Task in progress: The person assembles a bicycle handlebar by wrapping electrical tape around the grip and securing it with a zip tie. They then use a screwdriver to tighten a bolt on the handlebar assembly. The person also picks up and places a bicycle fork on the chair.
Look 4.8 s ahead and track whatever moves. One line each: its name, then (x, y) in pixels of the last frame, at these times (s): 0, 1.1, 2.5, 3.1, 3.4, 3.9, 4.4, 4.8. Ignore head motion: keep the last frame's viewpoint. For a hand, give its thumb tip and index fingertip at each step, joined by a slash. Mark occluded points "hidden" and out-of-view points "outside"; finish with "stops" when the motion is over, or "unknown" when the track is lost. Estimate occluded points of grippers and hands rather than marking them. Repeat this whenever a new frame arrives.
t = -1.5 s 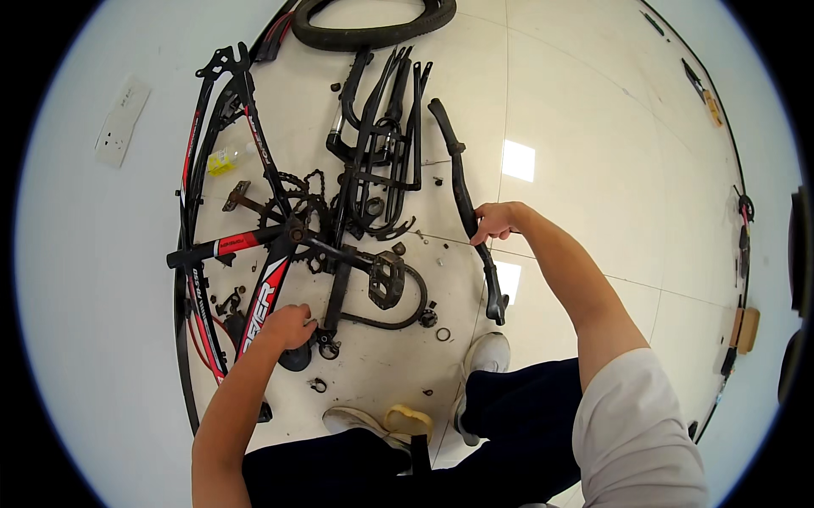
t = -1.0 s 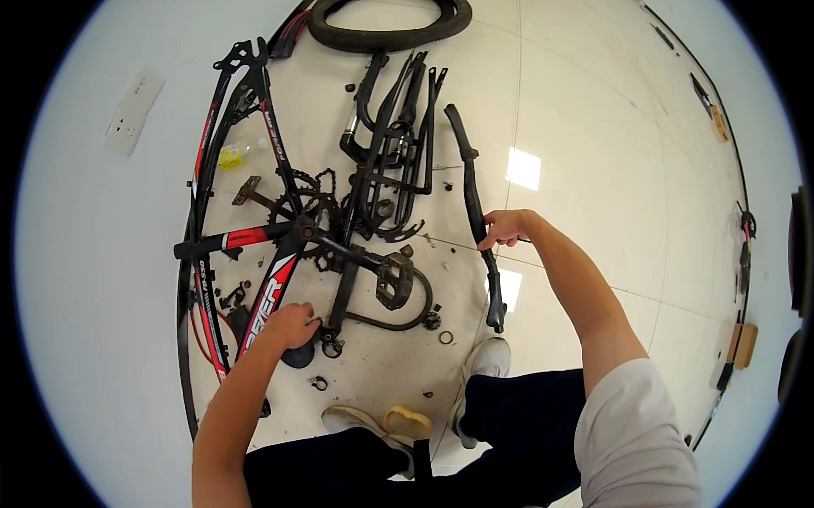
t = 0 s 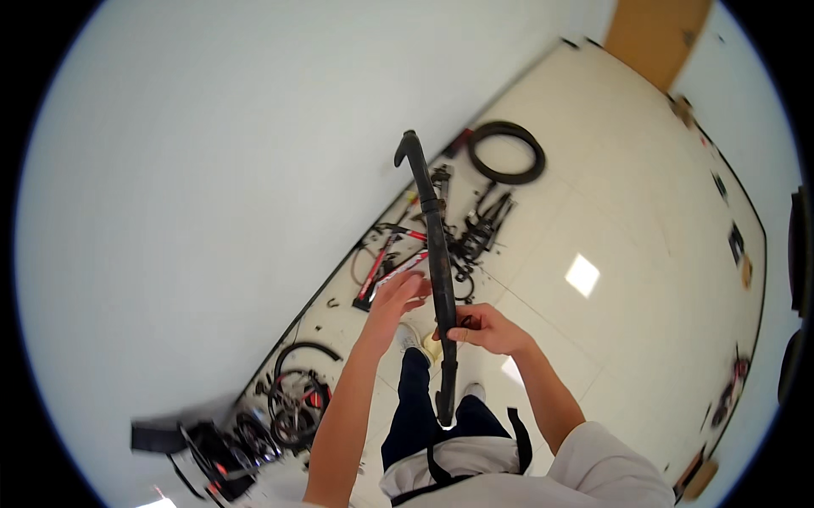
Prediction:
black bicycle handlebar with grips: (441, 277) hidden outside (135, 500) (136, 501) (150, 499) (159, 461) (186, 450)
thin black hex key: hidden hidden outside (144, 487) (144, 487) (166, 492) (200, 469) (219, 439)
right hand: (458, 330)/(447, 322) outside outside (132, 497)/(130, 496) (133, 498)/(132, 497) (149, 498)/(148, 496) (178, 466)/(179, 466) (202, 443)/(201, 442)

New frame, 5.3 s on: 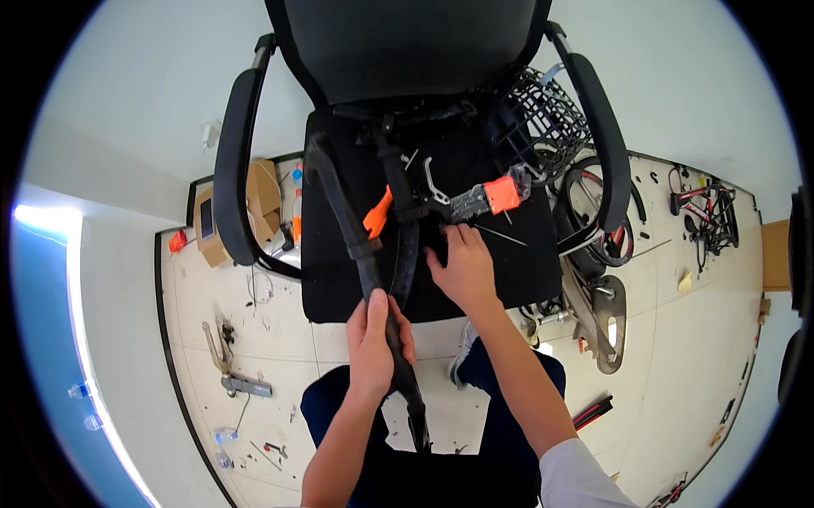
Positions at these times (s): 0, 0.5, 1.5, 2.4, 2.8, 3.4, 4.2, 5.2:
black bicycle handlebar with grips: (379, 302) (370, 253) (455, 323) (463, 304) (459, 305) (440, 317) (428, 316) (431, 312)
thick black L-shaped hex key: hidden (435, 220) (518, 290) (507, 279) (500, 284) (465, 296) (455, 290) (461, 284)
left hand: (373, 288)/(394, 308) (369, 248)/(387, 258) (468, 317)/(462, 333) (475, 298)/(467, 315) (471, 301)/(463, 316) (449, 313)/(440, 320) (438, 313)/(428, 320) (443, 308)/(434, 327)
right hand: (436, 245)/(446, 239) (428, 213)/(435, 213) (519, 292)/(516, 288) (523, 278)/(517, 275) (508, 288)/(509, 286) (462, 294)/(467, 308) (454, 292)/(462, 293) (470, 288)/(474, 286)

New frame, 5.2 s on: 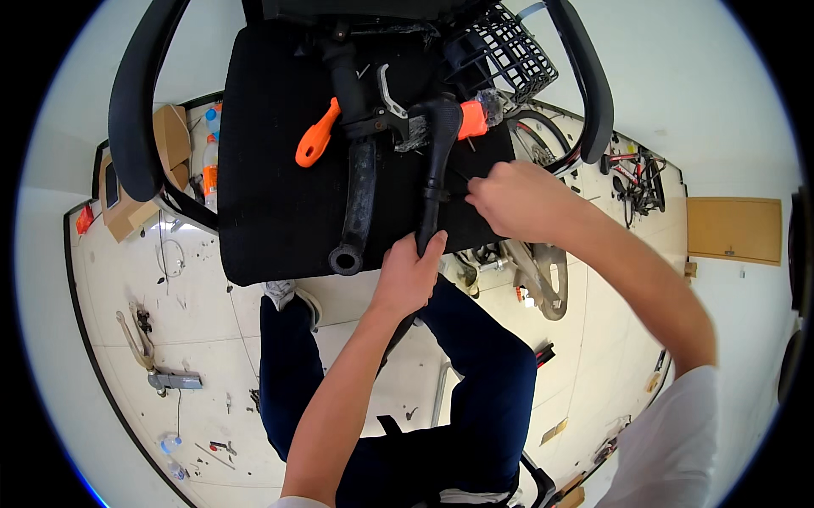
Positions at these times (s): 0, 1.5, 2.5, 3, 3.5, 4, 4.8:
black bicycle handlebar with grips: (425, 241) (473, 212) (444, 226) (428, 230) (435, 217) (432, 232) (399, 243)
thick black L-shaped hex key: (473, 194) (519, 179) (471, 187) (458, 188) (464, 181) (458, 192) (422, 206)
left hand: (443, 233)/(431, 262) (487, 206)/(480, 233) (458, 216)/(452, 245) (442, 218)/(439, 252) (450, 203)/(448, 245) (443, 221)/(440, 249) (401, 232)/(404, 256)
right hand: (489, 199)/(492, 196) (520, 182)/(513, 188) (469, 186)/(470, 201) (457, 192)/(464, 197) (466, 187)/(473, 184) (454, 193)/(457, 210) (418, 206)/(426, 219)

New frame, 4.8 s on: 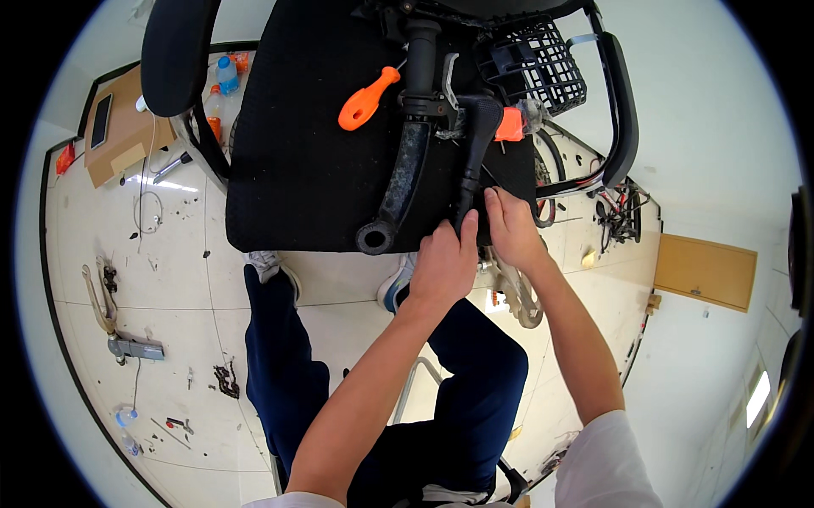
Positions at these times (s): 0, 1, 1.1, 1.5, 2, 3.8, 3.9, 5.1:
black bicycle handlebar with grips: (460, 226) (470, 219) (467, 220) (471, 222) (470, 215) (503, 203) (504, 202) (494, 194)
thick black L-shaped hex key: (490, 192) (500, 179) (495, 184) (495, 188) (498, 182) (569, 181) (566, 181) (560, 175)
left hand: (472, 214)/(457, 241) (483, 205)/(471, 232) (481, 207)/(469, 233) (485, 208)/(471, 235) (483, 204)/(473, 234) (513, 190)/(502, 230) (513, 189)/(502, 228) (506, 186)/(497, 218)
right hand: (488, 191)/(488, 206) (499, 183)/(500, 195) (496, 184)/(498, 196) (494, 190)/(494, 201) (496, 187)/(506, 192) (587, 169)/(565, 179) (584, 166)/(557, 169) (550, 166)/(540, 170)

